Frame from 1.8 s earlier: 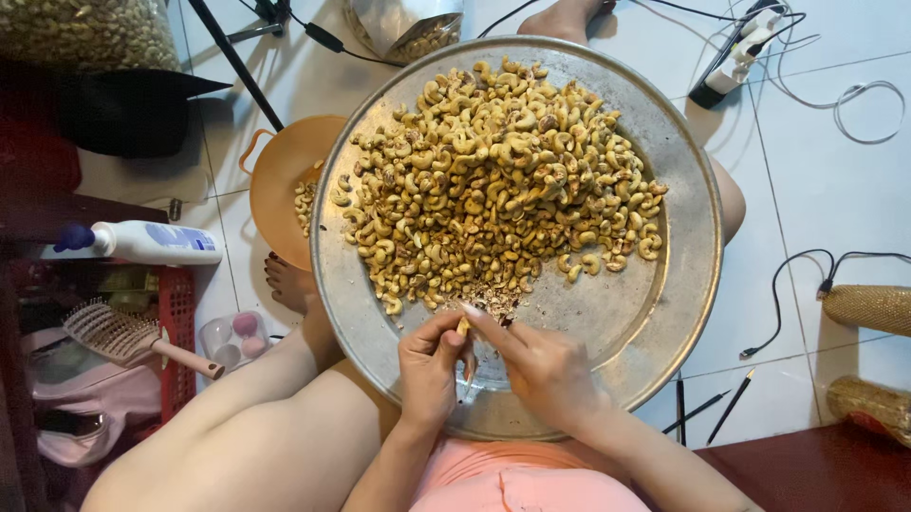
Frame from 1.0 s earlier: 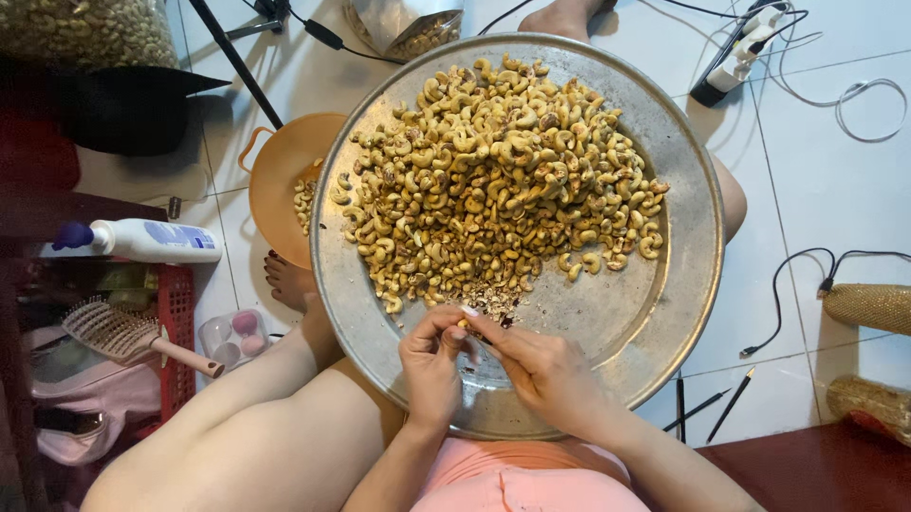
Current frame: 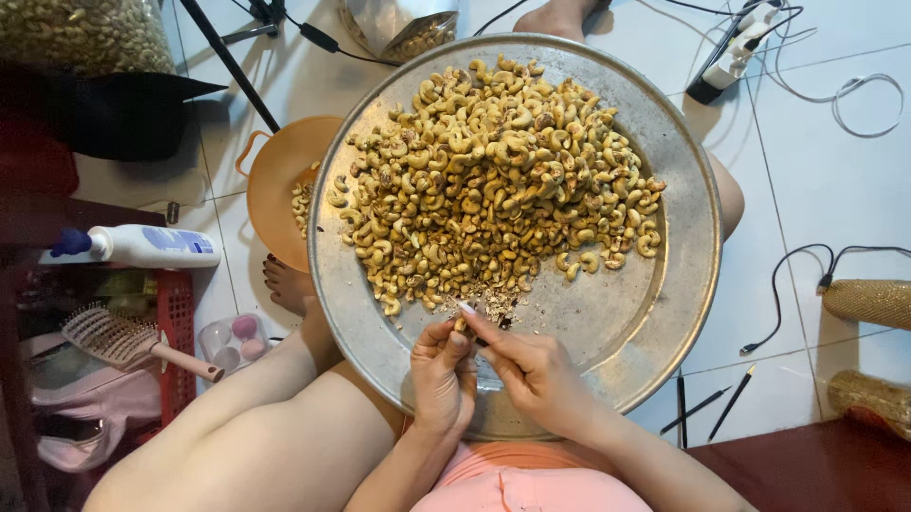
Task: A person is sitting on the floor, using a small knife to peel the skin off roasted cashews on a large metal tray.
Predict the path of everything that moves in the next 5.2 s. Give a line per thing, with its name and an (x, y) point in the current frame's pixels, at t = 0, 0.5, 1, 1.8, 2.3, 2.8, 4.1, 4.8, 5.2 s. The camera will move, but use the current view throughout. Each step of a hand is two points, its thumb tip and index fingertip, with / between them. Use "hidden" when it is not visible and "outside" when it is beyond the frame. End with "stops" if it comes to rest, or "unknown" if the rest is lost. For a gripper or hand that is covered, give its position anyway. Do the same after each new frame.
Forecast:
small black-handled knife: (480, 341) hidden hidden (518, 326) (490, 337) (485, 332) hidden (531, 311) (510, 321)
left hand: (462, 339)/(448, 327) (468, 338)/(448, 313) (462, 334)/(449, 308) (459, 316)/(464, 301) (468, 337)/(472, 320) (467, 338)/(469, 335) (472, 339)/(476, 331) (426, 313)/(413, 289) (422, 299)/(422, 297)
right hand: (485, 356)/(467, 314) (487, 348)/(474, 306) (492, 347)/(473, 311) (515, 338)/(500, 293) (500, 354)/(477, 316) (500, 342)/(476, 313) (511, 345)/(478, 320) (535, 323)/(521, 286) (519, 334)/(499, 302)

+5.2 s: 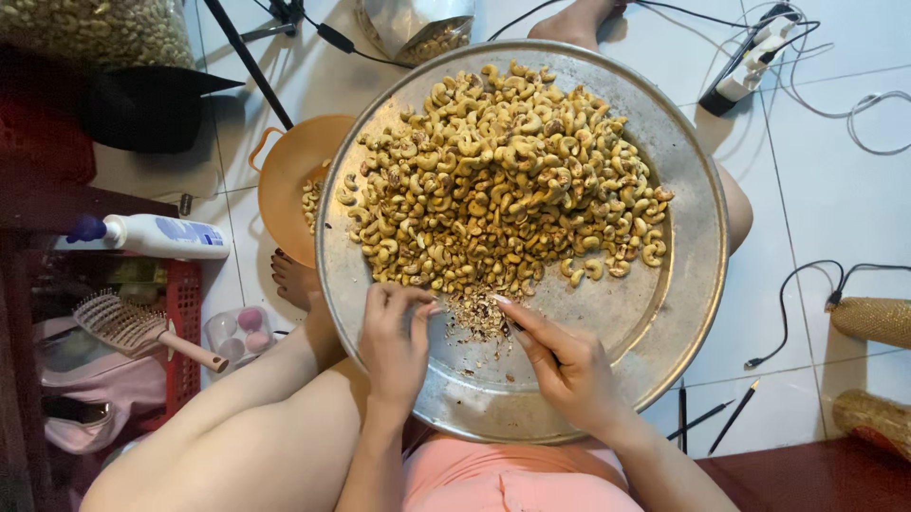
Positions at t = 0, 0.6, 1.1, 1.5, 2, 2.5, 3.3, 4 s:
small black-handled knife: (514, 326) (502, 331) (526, 316) (518, 325) (522, 319) (488, 331) (486, 329) (516, 332)
roasted cashew: hidden hidden hidden (432, 299) (456, 309) (468, 314) (473, 317) (474, 322)
left hand: (427, 300)/(427, 298) (427, 325)/(434, 313) (419, 300)/(408, 289) (436, 308)/(431, 303) (451, 304)/(476, 293) (456, 318)/(466, 353) (463, 315)/(475, 356) (494, 337)/(480, 308)
right hand: (523, 339)/(504, 306) (504, 346)/(484, 308) (526, 329)/(511, 289) (520, 338)/(502, 302) (523, 333)/(507, 295) (495, 345)/(475, 301) (504, 338)/(478, 305) (517, 346)/(500, 300)

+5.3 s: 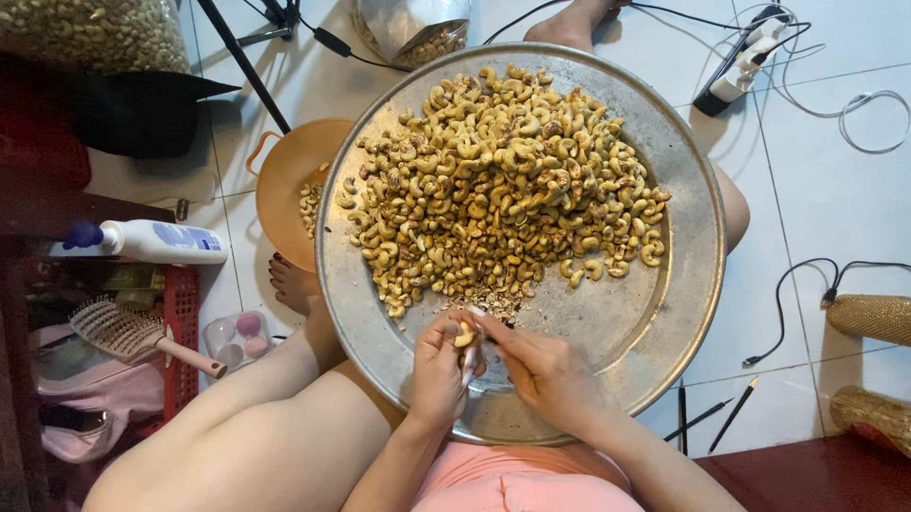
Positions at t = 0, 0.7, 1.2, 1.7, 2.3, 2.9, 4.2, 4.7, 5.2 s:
small black-handled knife: hidden (491, 345) (490, 336) (498, 334) (508, 339) (511, 344) (519, 333) (552, 359) (556, 358)
left hand: (473, 327)/(474, 334) (458, 318)/(473, 329) (471, 323)/(475, 326) (461, 315)/(485, 311) (483, 335)/(492, 317) (491, 345)/(496, 326) (432, 297)/(426, 276) (441, 292)/(435, 290) (435, 295)/(429, 290)
right hand: (501, 353)/(480, 317) (495, 359)/(474, 313) (500, 351)/(481, 313) (505, 348)/(485, 311) (510, 355)/(491, 306) (514, 357)/(494, 316) (524, 345)/(504, 304) (541, 329)/(488, 321) (542, 342)/(497, 328)

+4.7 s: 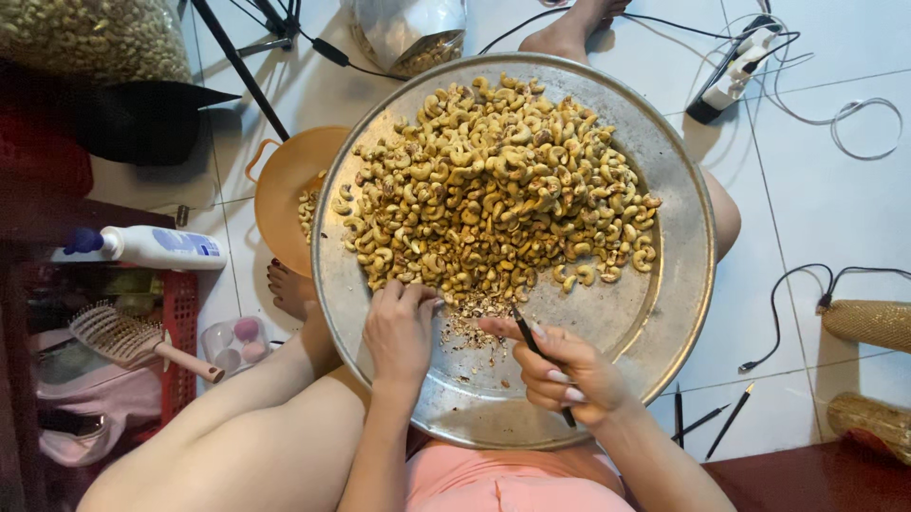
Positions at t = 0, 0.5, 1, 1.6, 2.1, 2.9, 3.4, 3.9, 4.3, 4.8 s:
small black-handled knife: (542, 364) (547, 363) (540, 358) (526, 331) (517, 354) (526, 333) (517, 338) (540, 357) (518, 326) (489, 348)
left hand: (435, 298)/(430, 295) (430, 301)/(423, 296) (462, 315)/(461, 317) (451, 317)/(459, 298) (455, 323)/(474, 316) (434, 289)/(439, 303) (454, 310)/(441, 281) (448, 307)/(460, 302) (463, 323)/(468, 299) (458, 341)/(474, 319)
right hand: (531, 334)/(480, 326) (533, 347)/(489, 333) (525, 338)/(513, 351) (522, 330)/(503, 304) (512, 343)/(480, 309) (530, 332)/(506, 294) (524, 339)/(497, 305) (526, 337)/(491, 322) (518, 335)/(497, 301) (485, 355)/(467, 304)

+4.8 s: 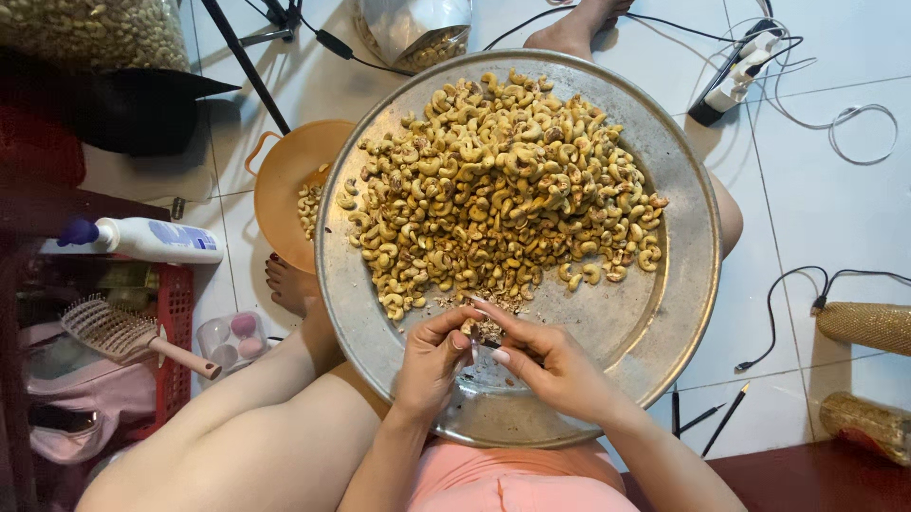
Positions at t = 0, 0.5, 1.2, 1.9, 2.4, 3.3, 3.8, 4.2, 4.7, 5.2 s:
small black-handled knife: (497, 346) (491, 333) (500, 328) (510, 323) (521, 325) (515, 332) (503, 343) (496, 345) (496, 336) (500, 336)
roasted cashew: hidden hidden hidden (454, 305) (460, 313) (465, 317) (461, 334) (470, 332) stops
left hand: (465, 338)/(479, 316) (472, 341)/(477, 314) (463, 325)/(470, 302) (451, 308)/(448, 293) (456, 311)/(459, 303) (453, 317)/(476, 304) (472, 339)/(480, 317) (470, 344)/(478, 322) (473, 347)/(485, 323) (472, 343)/(487, 320)
right hand: (493, 353)/(474, 301) (498, 341)/(488, 307) (502, 338)/(487, 305) (506, 335)/(500, 286) (519, 335)/(507, 286) (509, 341)/(494, 299) (502, 353)/(480, 306) (497, 355)/(480, 312) (500, 350)/(481, 314) (502, 348)/(484, 310)

